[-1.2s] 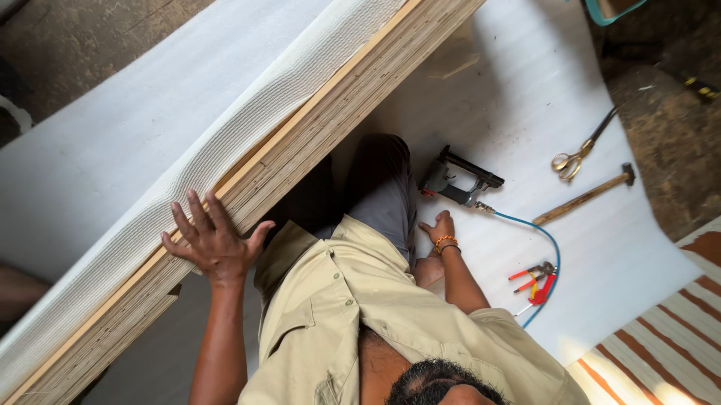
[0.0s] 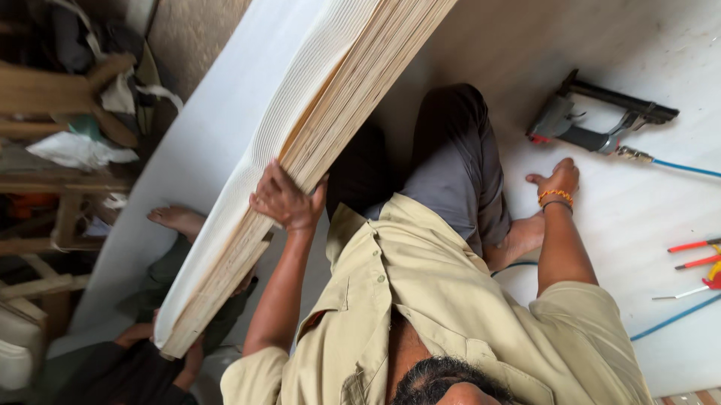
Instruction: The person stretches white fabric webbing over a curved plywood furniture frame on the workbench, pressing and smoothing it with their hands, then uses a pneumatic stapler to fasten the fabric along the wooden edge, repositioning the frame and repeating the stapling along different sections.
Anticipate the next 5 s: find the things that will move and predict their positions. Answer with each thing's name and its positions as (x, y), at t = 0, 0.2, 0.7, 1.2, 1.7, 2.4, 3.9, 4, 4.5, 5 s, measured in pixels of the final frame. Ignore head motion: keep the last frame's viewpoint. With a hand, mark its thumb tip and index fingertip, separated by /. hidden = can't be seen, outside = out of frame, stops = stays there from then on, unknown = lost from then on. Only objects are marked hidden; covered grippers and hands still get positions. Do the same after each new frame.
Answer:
plywood furniture frame: (321, 141) (315, 154) (318, 151) (350, 129) (338, 136) (337, 134) (321, 155) (322, 156) (319, 154) (350, 141)
white ribbed fabric: (282, 113) (271, 144) (264, 144) (327, 85) (315, 94) (310, 116) (289, 146) (290, 145) (288, 132) (295, 143)
left hand: (328, 173)/(272, 154) (335, 171)/(277, 151) (329, 191)/(294, 146) (302, 2)/outside (313, 56)/(337, 18) (331, 91)/(331, 47) (343, 96)/(343, 41) (344, 98)/(342, 43) (343, 95)/(339, 28) (348, 103)/(365, 53)
right hand: (518, 171)/(557, 162) (514, 170)/(555, 162) (377, 129)/(389, 111) (351, 113)/(348, 99) (358, 129)/(347, 112) (351, 133)/(340, 113) (320, 126)/(338, 89) (320, 126)/(342, 89) (320, 125)/(347, 94) (447, 108)/(456, 93)

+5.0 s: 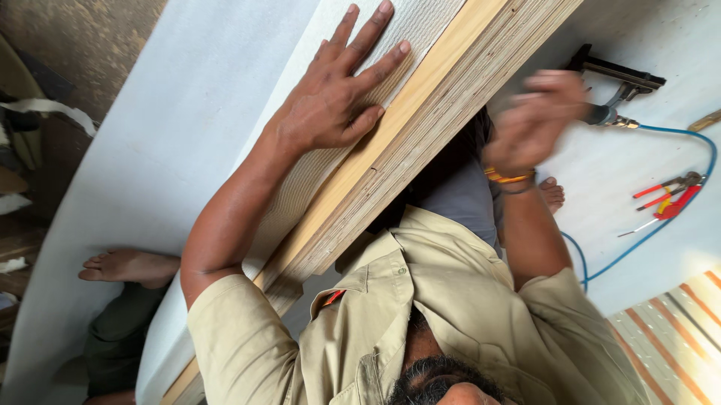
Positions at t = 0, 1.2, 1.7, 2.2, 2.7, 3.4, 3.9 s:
pneumatic stapler: (606, 88) (708, 109) (436, 83) (409, 100) (384, 116) (371, 134) (428, 166)
plywood furniture frame: (389, 158) (388, 154) (389, 155) (393, 157) (391, 158) (376, 170) (361, 167)
white ribbed fabric: (315, 169) (330, 147) (335, 147) (345, 145) (346, 141) (337, 142) (332, 130)
left hand: (376, 108)/(407, 46) (390, 80)/(422, 13) (392, 82)/(425, 8) (397, 80)/(425, 18) (399, 83)/(418, 33) (409, 104)/(380, 3) (405, 91)/outside
right hand: (520, 115)/(527, 95) outside outside unknown

